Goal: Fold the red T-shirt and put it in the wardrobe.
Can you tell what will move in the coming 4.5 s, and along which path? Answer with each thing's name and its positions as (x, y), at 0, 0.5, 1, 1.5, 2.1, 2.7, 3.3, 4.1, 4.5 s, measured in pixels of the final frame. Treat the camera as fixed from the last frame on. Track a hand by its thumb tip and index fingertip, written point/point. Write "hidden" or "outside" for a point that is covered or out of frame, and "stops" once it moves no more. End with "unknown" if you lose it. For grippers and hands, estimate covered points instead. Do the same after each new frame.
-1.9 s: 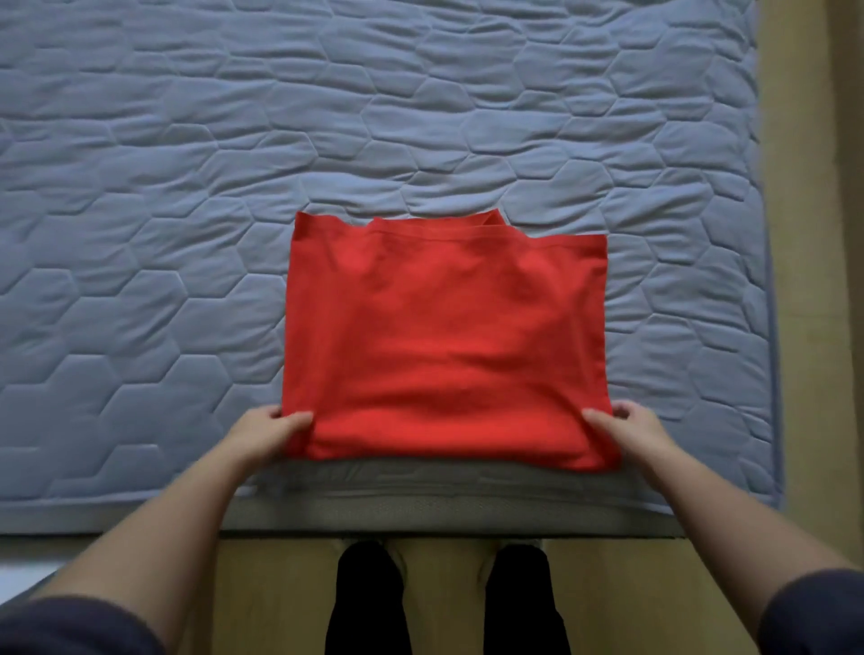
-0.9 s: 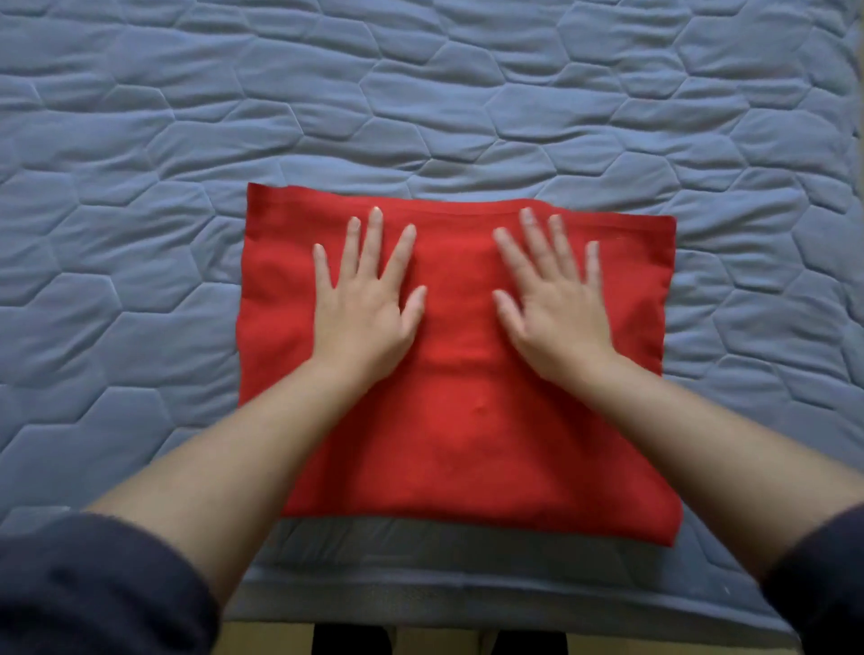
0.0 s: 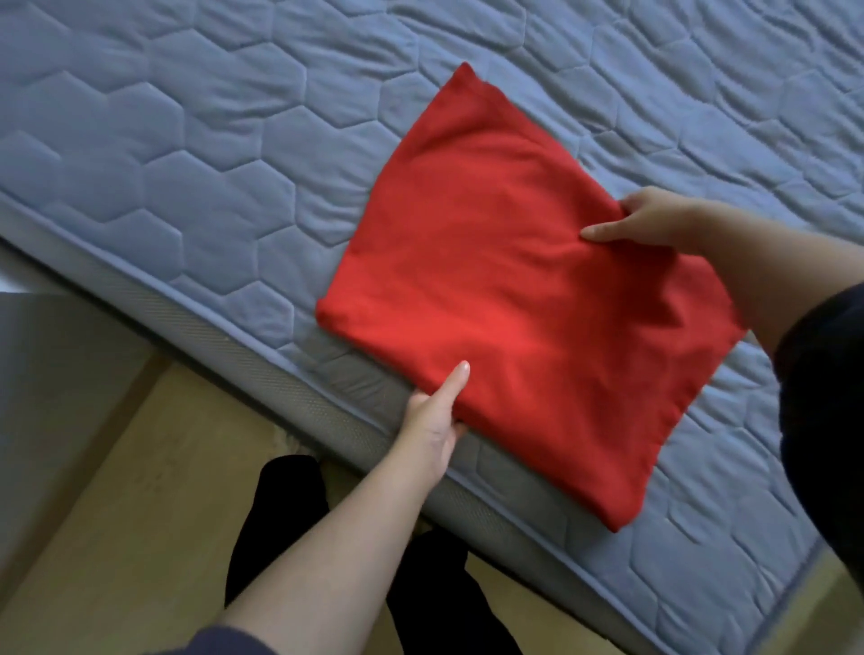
red T-shirt: (520, 297) (715, 89) (645, 255) (560, 311) (577, 299) (554, 294) (576, 270) hidden hidden
left hand: (469, 369)/(462, 361) outside (468, 202)/(464, 218) (519, 198)/(503, 197) (534, 165)/(534, 96) (467, 237)/(468, 163) (541, 296)/(539, 285) unknown
right hand: (576, 233)/(606, 238) outside (680, 433)/(677, 421) (662, 347)/(670, 353) (688, 327)/(742, 309) (577, 291)/(609, 253) (669, 219)/(663, 237) unknown

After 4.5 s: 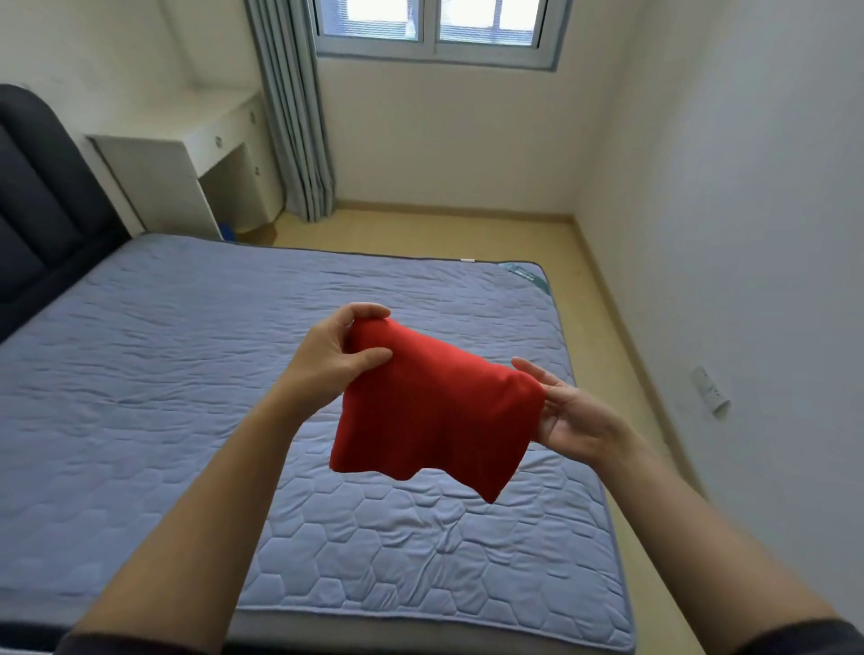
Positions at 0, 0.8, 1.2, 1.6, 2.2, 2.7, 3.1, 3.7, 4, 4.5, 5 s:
red T-shirt: (435, 408) (389, 376) (333, 401) (327, 431) outside hidden hidden hidden hidden hidden hidden
left hand: (389, 352)/(390, 311) (320, 331)/(316, 292) (300, 348)/(302, 291) (253, 404)/(250, 355) unknown
right hand: (520, 384)/(507, 362) (490, 362)/(482, 338) (416, 392)/(411, 369) (419, 391)/(412, 375) outside unknown

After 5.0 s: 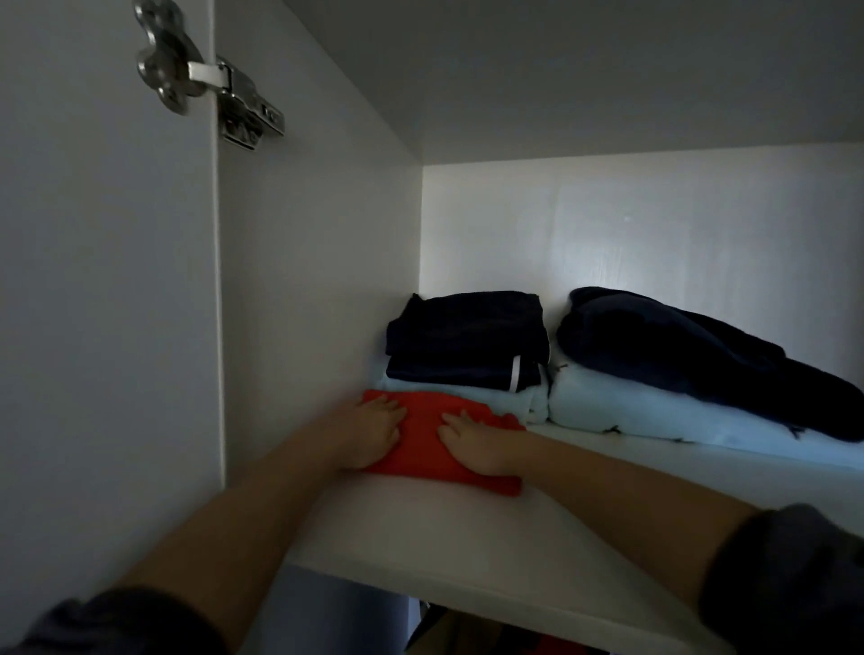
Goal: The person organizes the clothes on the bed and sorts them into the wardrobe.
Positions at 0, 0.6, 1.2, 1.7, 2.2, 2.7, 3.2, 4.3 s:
white wardrobe door: (108, 317) (108, 317) (108, 317) (93, 531) outside hidden hidden hidden
left hand: (394, 425)/(399, 408) (287, 602)/(281, 500) unknown
right hand: (439, 428)/(443, 417) (442, 567)/(448, 489) unknown

